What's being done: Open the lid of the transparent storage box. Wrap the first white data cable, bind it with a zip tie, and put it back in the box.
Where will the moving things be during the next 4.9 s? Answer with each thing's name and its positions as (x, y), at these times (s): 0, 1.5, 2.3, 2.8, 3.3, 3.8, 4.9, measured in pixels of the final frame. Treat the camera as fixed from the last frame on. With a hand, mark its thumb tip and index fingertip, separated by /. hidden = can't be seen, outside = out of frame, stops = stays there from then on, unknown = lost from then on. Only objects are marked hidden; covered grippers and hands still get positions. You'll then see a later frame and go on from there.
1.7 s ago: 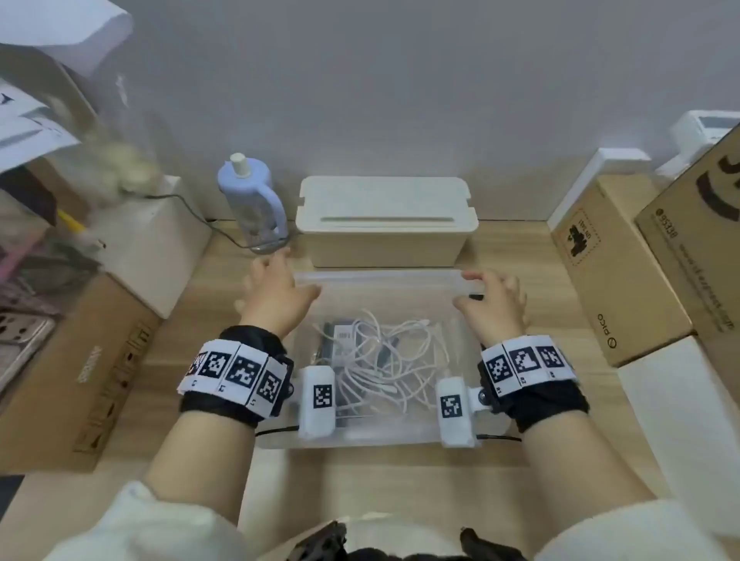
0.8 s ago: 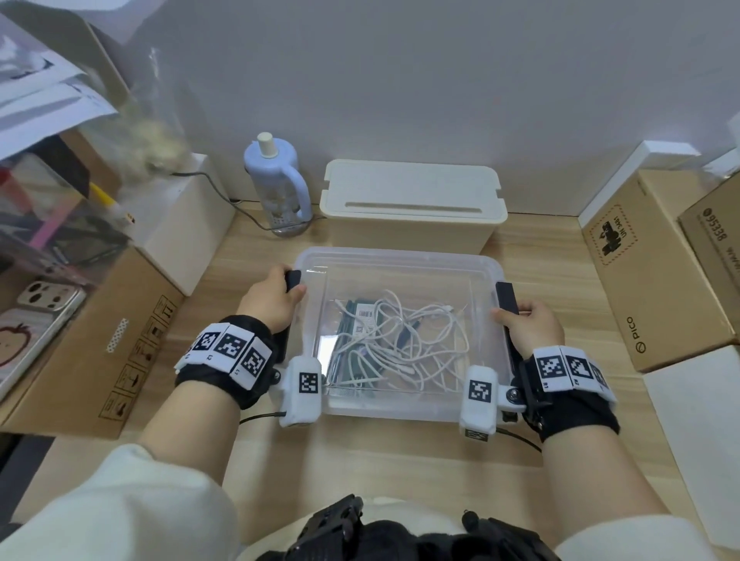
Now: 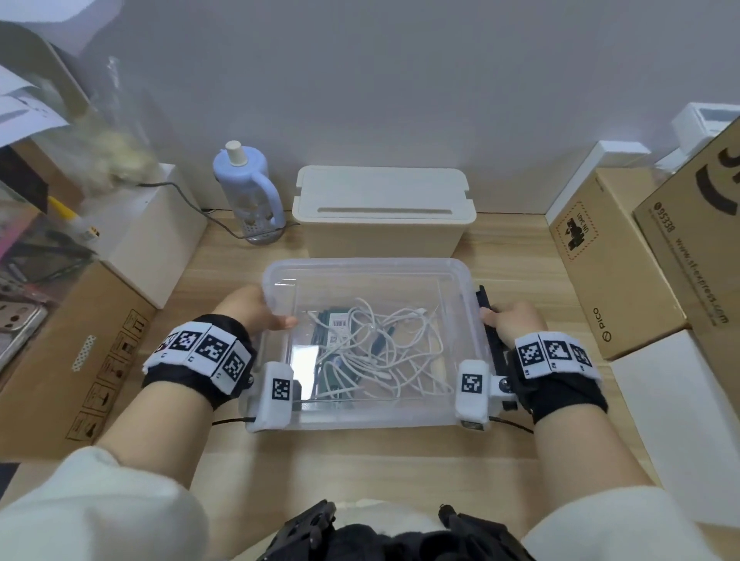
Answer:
transparent plastic box lid: (370, 340) (405, 308) (593, 263) (548, 357) (526, 347) stops
long white data cable: (377, 350) (377, 350) (377, 350) (377, 350) (377, 350) (363, 349) (374, 313)
left hand: (298, 323)/(271, 310) (296, 253)/(308, 247) (387, 278)/(399, 278) (268, 301)/(254, 274) (268, 309)/(262, 288) (337, 307)/(346, 294) (331, 267)/(336, 221)
right hand: (482, 312)/(483, 328) (473, 312)/(510, 245) (628, 279)/(642, 284) (587, 374)/(603, 365) (505, 287)/(502, 265) (368, 317)/(368, 310) (379, 318)/(379, 326)

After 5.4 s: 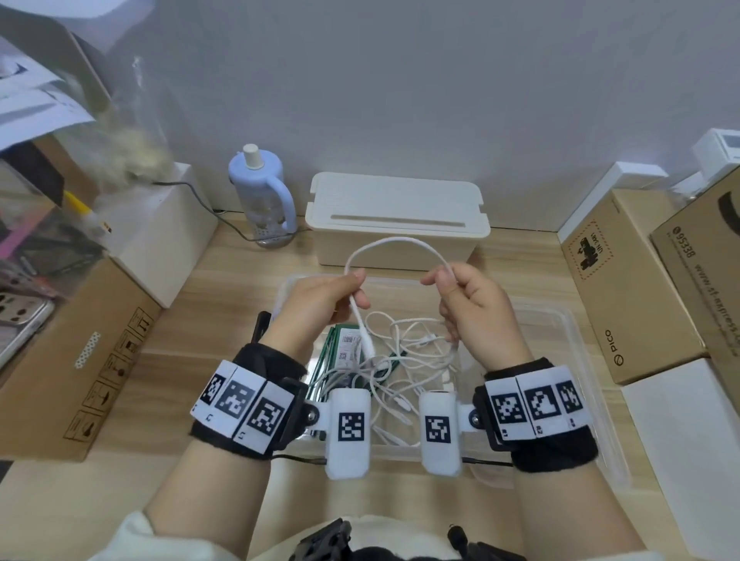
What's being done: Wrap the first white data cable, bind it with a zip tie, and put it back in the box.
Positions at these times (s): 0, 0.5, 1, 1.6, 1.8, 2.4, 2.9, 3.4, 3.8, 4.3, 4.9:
long white data cable: (397, 330) (389, 311) (377, 350) (392, 322) (367, 306) (343, 288) (345, 318) (381, 323) (358, 296) (315, 252) (365, 280)
left hand: (362, 268)/(368, 304) (342, 232)/(350, 187) (365, 246)/(359, 222) (416, 329)/(447, 323) (393, 282)/(416, 229) (361, 256)/(297, 204) (377, 275)/(367, 239) (413, 328)/(401, 280) (372, 267)/(384, 225) (318, 193)/(331, 135) (402, 290)/(397, 227)
right hand: (436, 269)/(423, 284) (386, 343)/(382, 352) (389, 316)/(376, 326) (406, 279)/(416, 265) (410, 288)/(396, 302) (348, 336)/(364, 366) (409, 345)/(419, 338) (396, 312)/(382, 297) (423, 334)/(411, 317) (416, 333)/(413, 329) (430, 263)/(424, 278)

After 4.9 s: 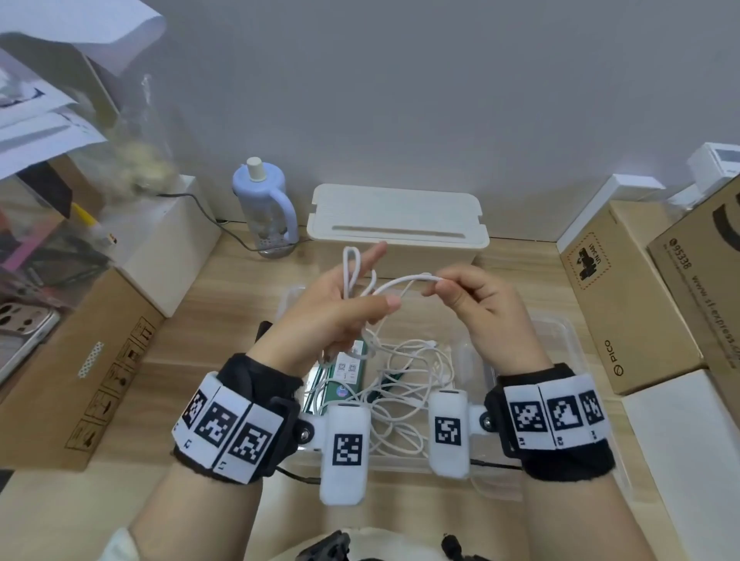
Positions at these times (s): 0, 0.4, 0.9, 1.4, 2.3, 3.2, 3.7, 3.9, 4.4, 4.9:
long white data cable: (364, 295) (380, 314) (353, 281) (352, 301) (354, 298) (337, 295) (392, 345) (381, 324) (361, 298) (332, 298)
left hand: (400, 302)/(396, 240) (422, 316)/(457, 292) (384, 251)/(334, 207) (379, 280)/(396, 234) (389, 291)/(377, 223) (366, 255)/(354, 209) (427, 364)/(448, 355) (429, 340)/(457, 302) (393, 265)/(383, 224) (355, 256)/(377, 248)
right hand: (428, 276)/(423, 291) (429, 262)/(422, 274) (349, 339)/(361, 370) (414, 336)/(425, 345) (397, 317)/(381, 335) (380, 359)/(400, 382) (412, 314)/(426, 294) (409, 302)/(403, 294) (396, 299)/(410, 329) (388, 310)/(390, 334)

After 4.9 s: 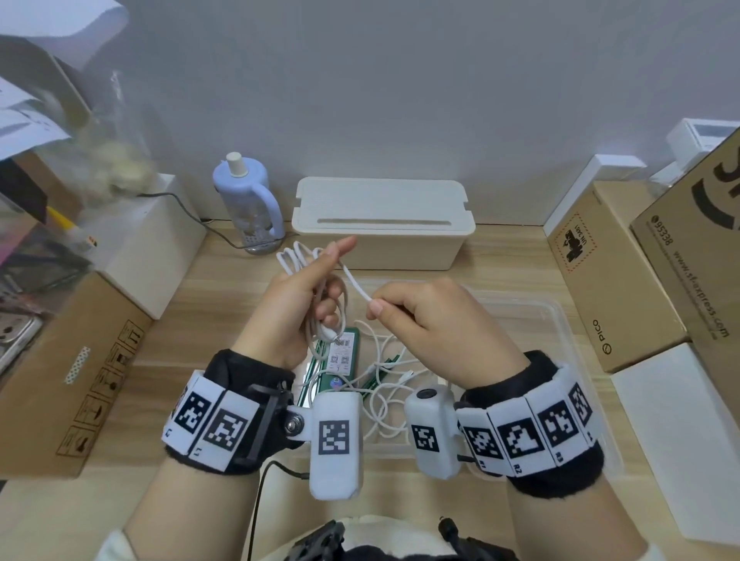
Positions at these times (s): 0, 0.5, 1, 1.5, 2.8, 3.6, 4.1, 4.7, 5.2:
long white data cable: (316, 289) (333, 302) (345, 303) (344, 300) (377, 331) (325, 270) (339, 295) (339, 292) (326, 265)
left hand: (337, 246)/(359, 237) (352, 256)/(372, 242) (344, 243)/(385, 231) (364, 260)/(357, 209) (400, 388)/(458, 339) (337, 240)/(345, 237) (375, 301)/(391, 235) (381, 282)/(389, 218) (355, 245)/(312, 183)
right hand: (371, 298)/(375, 322) (396, 281)/(389, 300) (378, 293)/(373, 312) (357, 309)/(375, 333) (391, 294)/(406, 296) (363, 361)/(357, 369) (415, 290)/(415, 290) (398, 282)/(381, 286) (354, 330)/(352, 354)

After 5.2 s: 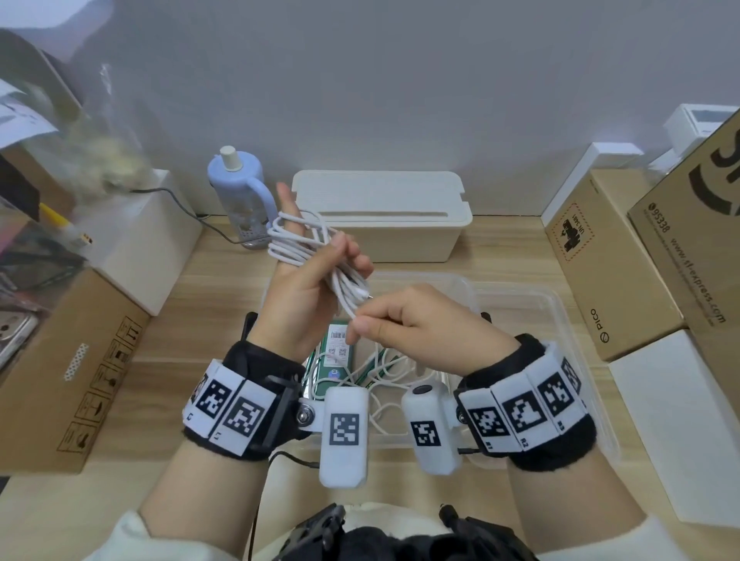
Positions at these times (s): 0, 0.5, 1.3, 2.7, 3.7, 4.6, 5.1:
long white data cable: (320, 257) (344, 294) (402, 290) (253, 291) (261, 310) (292, 282) (323, 288)
green packet with white label: (332, 355) (332, 355) (332, 355) (332, 355) (345, 360) (342, 371) (342, 371)
thin white data cable: hidden hidden (405, 381) (348, 383) (405, 347) (365, 375) (365, 375)
left hand: (349, 236)/(305, 175) (380, 282)/(395, 224) (430, 279)/(468, 264) (280, 291)/(271, 288) (286, 311)/(276, 307) (327, 287)/(318, 291) (358, 311)/(356, 294)
right hand: (350, 321)/(349, 345) (393, 301)/(408, 289) (407, 298)/(382, 255) (335, 361)/(328, 363) (324, 394)/(328, 384) (317, 305)/(327, 329) (373, 292)/(370, 296)

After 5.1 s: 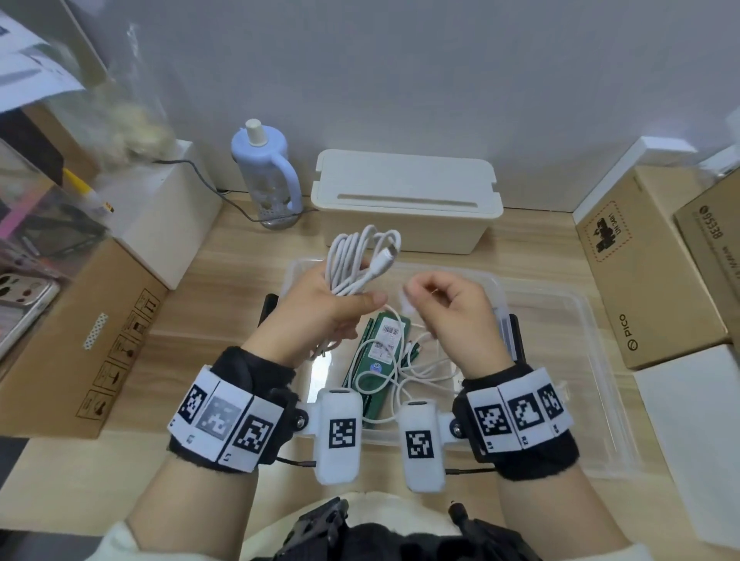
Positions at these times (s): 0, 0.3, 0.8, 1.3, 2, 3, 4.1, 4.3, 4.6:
long white data cable: (349, 275) (402, 290) (410, 295) (376, 252) (396, 287) (387, 256) (375, 266) (377, 261) (375, 254)
white zip tie: hidden hidden hidden (445, 283) (445, 366) (397, 253) (388, 257) (392, 259) (396, 254)
left hand: (385, 301)/(383, 283) (414, 329)/(433, 304) (412, 349)/(418, 339) (386, 282)/(381, 291) (394, 328)/(399, 331) (375, 282)/(397, 282) (388, 272)/(391, 260) (381, 245)/(388, 267) (378, 243)/(385, 264)
right hand: (401, 283)/(399, 287) (354, 315)/(372, 281) (371, 291)/(387, 291) (458, 242)/(448, 245) (399, 294)/(394, 299) (354, 262)/(360, 256) (386, 264)/(392, 254) (387, 260)/(389, 247) (449, 244)/(424, 252)

